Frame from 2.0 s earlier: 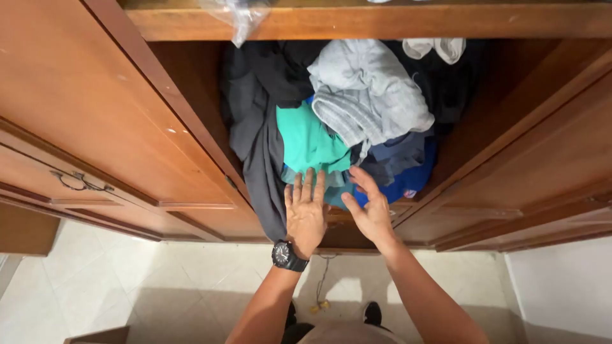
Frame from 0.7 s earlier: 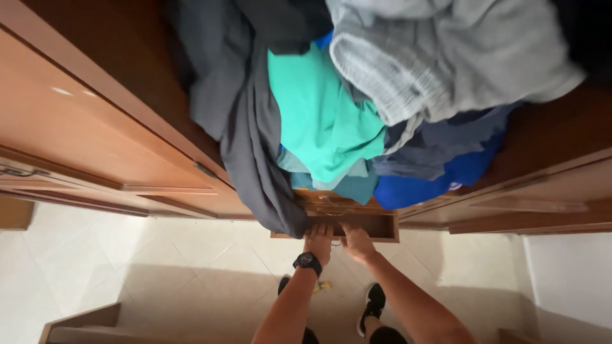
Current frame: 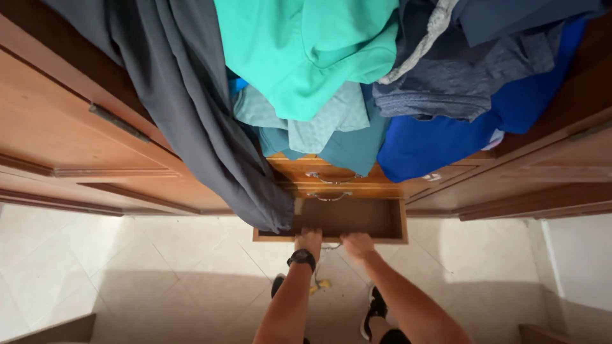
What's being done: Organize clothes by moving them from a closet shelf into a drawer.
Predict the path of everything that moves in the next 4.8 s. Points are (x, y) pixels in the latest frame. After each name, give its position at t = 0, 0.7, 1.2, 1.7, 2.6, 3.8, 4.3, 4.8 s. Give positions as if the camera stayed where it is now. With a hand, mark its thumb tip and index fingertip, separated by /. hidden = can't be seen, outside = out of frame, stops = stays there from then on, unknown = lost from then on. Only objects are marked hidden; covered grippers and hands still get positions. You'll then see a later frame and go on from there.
wooden drawer: (331, 220) (336, 241) hidden hidden hidden hidden hidden hidden
dark gray athletic pants: (196, 110) (196, 110) (196, 110) (196, 110) (208, 109) (296, 203) (324, 218) (306, 213)
left hand: (315, 242)/(317, 234) (321, 293)/(320, 278) (319, 262)/(321, 251) (251, 120)/(251, 89) (52, 48)/(56, 9) (241, 262)/(259, 203) (277, 256)/(278, 197) (246, 245)/(236, 197)
right hand: (346, 243)/(346, 242) (351, 293)/(351, 294) (332, 263)/(331, 261) (275, 127)/(268, 110) outside (357, 206)/(335, 174) (371, 220)/(348, 184) (377, 212)/(346, 165)

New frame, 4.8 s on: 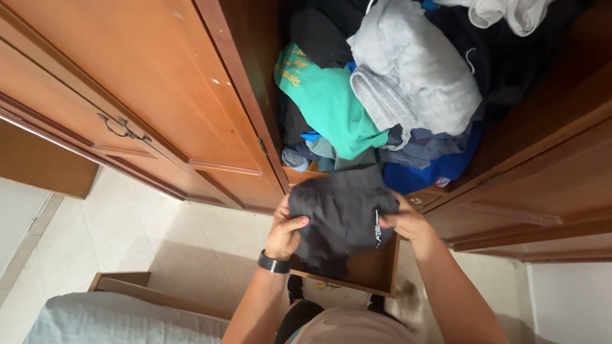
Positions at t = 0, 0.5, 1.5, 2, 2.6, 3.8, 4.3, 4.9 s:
dark gray athletic pants: (337, 218) (350, 201) (336, 189) (335, 183) (342, 193) (348, 191) (343, 206) (327, 231)
light gray sweat shorts: (416, 72) (416, 72) (401, 57) (386, 66) stops
left hand: (307, 219)/(305, 193) (341, 159)/(339, 147) (313, 125)/(316, 112) (318, 118)/(316, 107) (315, 147)/(306, 129) (324, 185)/(325, 176) (315, 213)/(316, 197) (293, 226)/(299, 204)
right hand: (384, 222)/(370, 190) (397, 164)/(407, 151) (395, 18)/outside (370, 164)/(378, 107) (384, 153)/(377, 142) (386, 183)/(387, 150) (370, 209)/(365, 193) (370, 213)/(363, 200)

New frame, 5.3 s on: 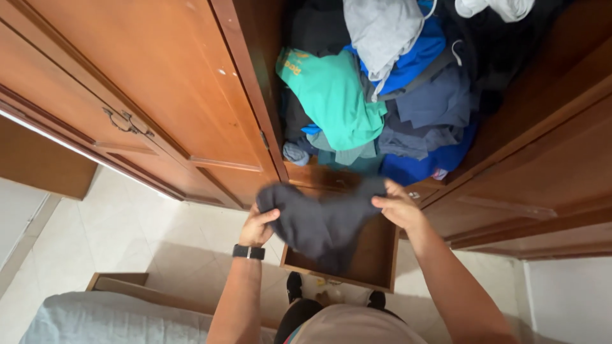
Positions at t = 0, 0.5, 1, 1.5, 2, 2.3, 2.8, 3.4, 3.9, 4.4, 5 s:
dark gray athletic pants: (323, 222) (345, 213) (357, 212) (358, 212) (359, 215) (360, 213) (330, 219) (354, 238) (367, 237) (347, 221) (332, 219)
left hand: (288, 220)/(287, 197) (307, 208)/(308, 195) (317, 202)/(316, 188) (315, 198)/(309, 179) (315, 192)/(321, 169) (314, 179)/(319, 170) (339, 161)/(341, 156) (348, 180)/(357, 175) (352, 222)/(351, 195) (295, 208)/(301, 203) (286, 237)/(289, 228)
right hand: (369, 203)/(365, 189) (389, 198)/(388, 192) (401, 190)/(401, 183) (408, 183)/(411, 181) (406, 200)/(411, 179) (411, 196)/(418, 189) (366, 225)/(335, 211) (347, 205)/(340, 200) (352, 214)/(351, 212) (371, 200)/(372, 197) (372, 206)/(357, 199)

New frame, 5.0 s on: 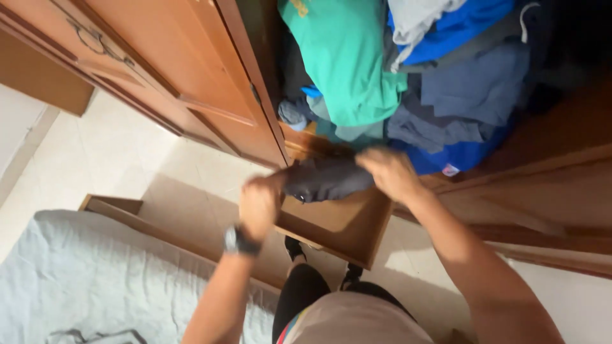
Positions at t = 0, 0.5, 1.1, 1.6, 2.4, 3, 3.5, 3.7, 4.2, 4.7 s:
dark gray athletic pants: (327, 180) (319, 207) (310, 205) (304, 191) (308, 183) (305, 179) (305, 173) (305, 173) (310, 178) (312, 183)
left hand: (277, 192)/(282, 182) (310, 254)/(313, 254) (287, 211)/(288, 205) (300, 208)/(275, 199) (308, 207)/(309, 184) (295, 188)/(300, 173) (297, 198)/(297, 173) (297, 198)/(288, 175) (300, 178)/(280, 164) (299, 184)/(295, 176)
right hand: (375, 169)/(359, 160) (375, 230)/(365, 227) (341, 196)/(341, 191) (330, 207)/(343, 190) (320, 206)/(327, 181) (321, 192)/(325, 170) (322, 198)/(321, 176) (326, 202)/(331, 186) (329, 181)/(347, 178) (332, 191)/(333, 185)

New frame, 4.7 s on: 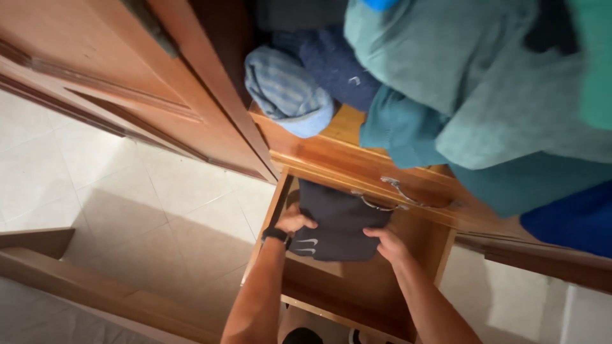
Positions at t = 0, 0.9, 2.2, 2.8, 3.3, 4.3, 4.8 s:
dark gray athletic pants: (338, 226) (338, 221) (389, 275) stops
light gray sweat shorts: outside outside outside outside outside (276, 178) (313, 187)
left hand: (315, 223)/(307, 207) (312, 228)/(303, 220) (345, 186)/(311, 117) unknown
right hand: (365, 231)/(363, 220) (365, 242)/(369, 236) (353, 208)/(353, 164) unknown

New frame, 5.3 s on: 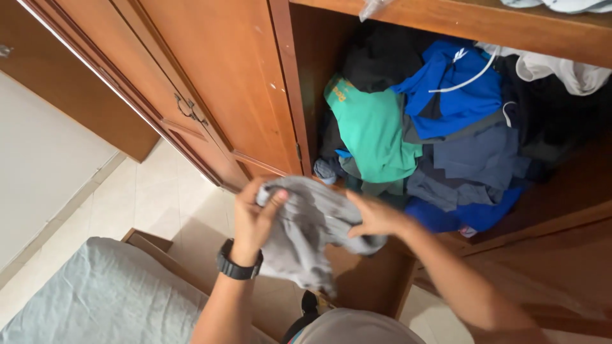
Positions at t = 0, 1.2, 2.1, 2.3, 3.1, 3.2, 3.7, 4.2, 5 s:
light gray sweat shorts: (306, 227) (357, 241) (354, 263) (344, 256) (336, 224) (334, 225) (333, 230) (330, 226) outside
left hand: (286, 193)/(283, 185) (291, 239)/(283, 233) (276, 217)/(279, 224) (335, 204)/(329, 202) (315, 219)/(300, 194) (314, 218)/(304, 197) (311, 219)/(310, 199) (301, 221)/(302, 209) outside
right hand: (350, 238)/(345, 191) (432, 223)/(443, 212) (425, 271)/(423, 265) (358, 233)/(353, 224) (360, 205)/(363, 193) (362, 197)/(365, 182) (360, 200)/(356, 191) (354, 203)/(351, 198) (208, 312)/(192, 311)

